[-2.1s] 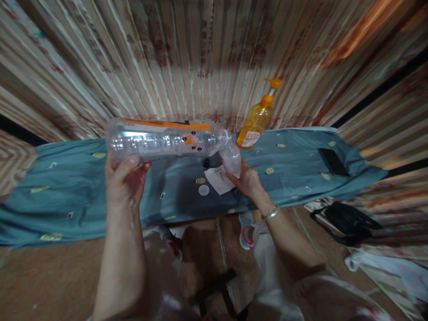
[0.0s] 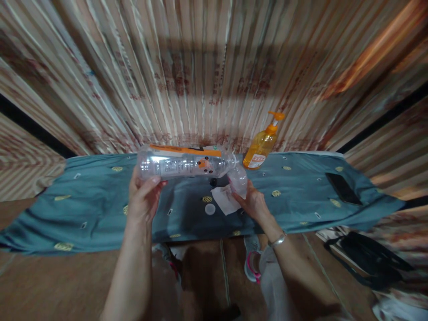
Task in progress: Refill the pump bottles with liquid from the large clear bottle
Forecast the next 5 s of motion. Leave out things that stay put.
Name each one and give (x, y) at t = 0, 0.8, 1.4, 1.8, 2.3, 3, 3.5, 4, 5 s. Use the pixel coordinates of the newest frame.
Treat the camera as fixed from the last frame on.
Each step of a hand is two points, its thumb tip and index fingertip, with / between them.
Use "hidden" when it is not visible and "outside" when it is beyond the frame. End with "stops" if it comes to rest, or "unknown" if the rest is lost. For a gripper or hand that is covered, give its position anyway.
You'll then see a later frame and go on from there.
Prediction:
left hand: (163, 176)/(150, 165) (161, 176)/(147, 161) (162, 177)/(148, 159) (163, 177)/(148, 160) (164, 177)/(145, 154) (165, 177)/(147, 156) (163, 176)/(147, 159) stops

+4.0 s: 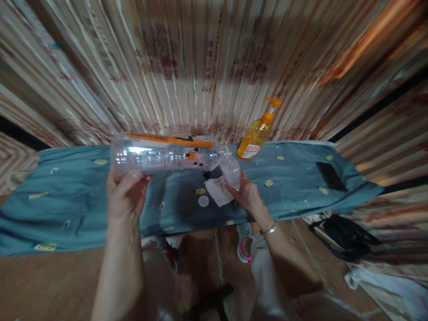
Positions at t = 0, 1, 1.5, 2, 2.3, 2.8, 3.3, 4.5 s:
left hand: (147, 171)/(129, 153) (145, 172)/(129, 155) (147, 171)/(127, 149) (146, 172)/(124, 149) (147, 172)/(126, 150) (146, 172)/(124, 146) (147, 171)/(123, 145) (145, 171)/(127, 149)

